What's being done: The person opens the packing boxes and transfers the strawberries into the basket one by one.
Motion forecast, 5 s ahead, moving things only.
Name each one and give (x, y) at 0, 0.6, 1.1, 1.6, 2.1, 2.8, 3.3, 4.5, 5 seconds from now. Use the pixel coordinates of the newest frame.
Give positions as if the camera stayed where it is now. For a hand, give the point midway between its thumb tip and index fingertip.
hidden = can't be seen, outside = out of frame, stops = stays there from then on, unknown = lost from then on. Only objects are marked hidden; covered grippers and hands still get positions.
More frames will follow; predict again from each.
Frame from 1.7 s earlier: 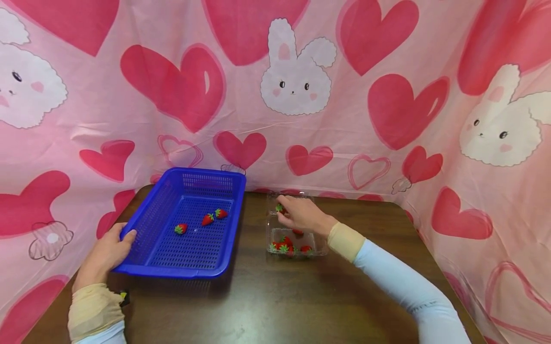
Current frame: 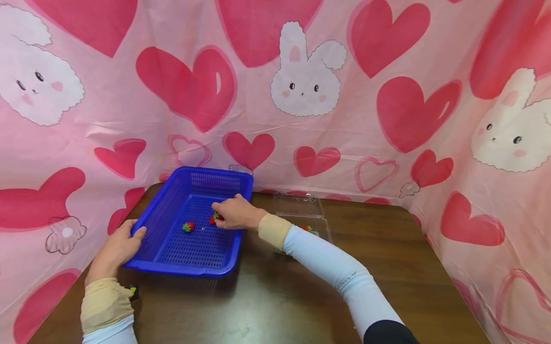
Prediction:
red strawberry with green leaves: (218, 216) hidden hidden hidden (223, 230) stops
right hand: (217, 219) (211, 229) (217, 232) (210, 226) (214, 210) (269, 206) (301, 229) (305, 234) (307, 229)

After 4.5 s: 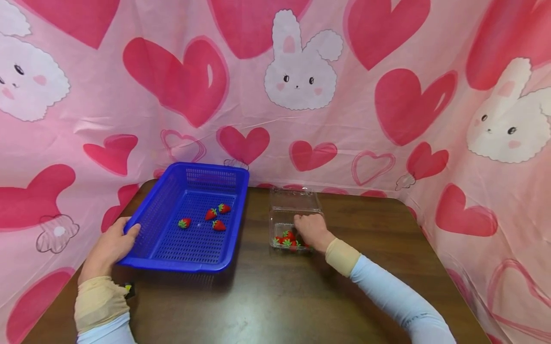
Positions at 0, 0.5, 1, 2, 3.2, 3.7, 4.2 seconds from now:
red strawberry with green leaves: (300, 228) hidden hidden (217, 202) (206, 239) (209, 242) (209, 242)
right hand: (302, 229) (303, 223) (296, 200) (217, 208) (203, 239) (199, 226) (231, 203)

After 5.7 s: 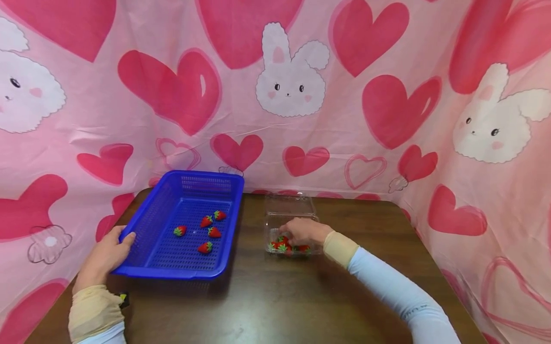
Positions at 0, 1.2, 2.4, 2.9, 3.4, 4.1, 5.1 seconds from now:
red strawberry with green leaves: (285, 240) (283, 217) (233, 201) (206, 222) (193, 241) (189, 256) (187, 257)
right hand: (283, 242) (282, 223) (231, 205) (203, 225) (188, 247) (186, 260) (209, 229)

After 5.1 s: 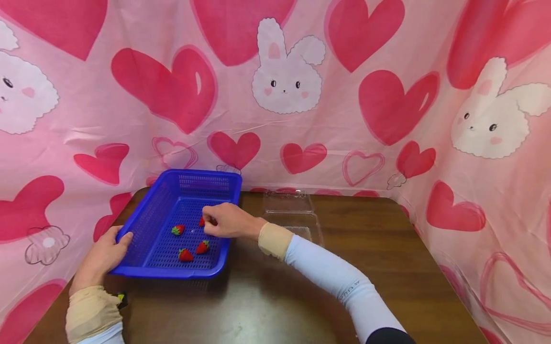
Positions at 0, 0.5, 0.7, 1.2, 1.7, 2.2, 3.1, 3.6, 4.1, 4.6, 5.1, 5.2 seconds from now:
red strawberry with green leaves: (279, 243) (279, 243) (279, 243) (279, 243) (280, 240) (272, 215) (215, 214) (200, 223) (192, 231) (195, 239) stops
right hand: (206, 227) (254, 216) (265, 224) (277, 242) (278, 243) (267, 221) (209, 220) (195, 229) (188, 237) (191, 242) (185, 223) (189, 219)

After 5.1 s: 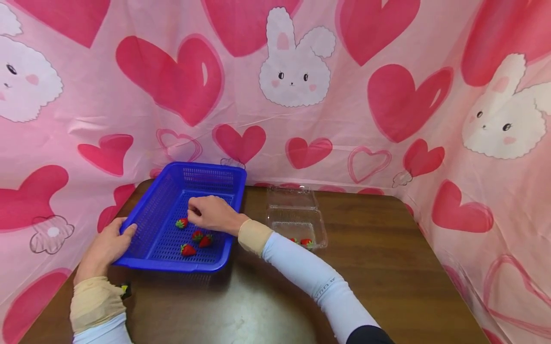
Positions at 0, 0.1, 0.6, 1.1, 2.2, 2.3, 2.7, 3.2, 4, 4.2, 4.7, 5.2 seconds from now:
red strawberry with green leaves: (306, 242) (306, 242) (306, 242) (306, 242) (303, 240) (304, 240) (300, 237) (283, 209) (228, 199) (217, 206) (206, 222) (207, 225)
right hand: (189, 216) (192, 213) (238, 197) (284, 207) (302, 244) (301, 244) (296, 236) (280, 215) (225, 204) (213, 211) (205, 228) (200, 231)

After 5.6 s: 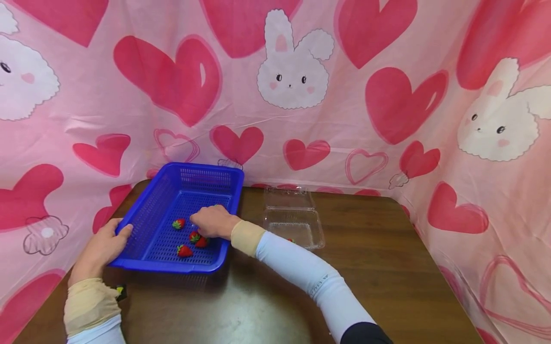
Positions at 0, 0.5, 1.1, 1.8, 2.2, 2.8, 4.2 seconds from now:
red strawberry with green leaves: (273, 241) (273, 241) (273, 241) (273, 241) (272, 238) (277, 228) (205, 209)
right hand: (197, 229) (210, 209) (277, 216) (274, 241) (271, 244) (275, 233) (201, 215)

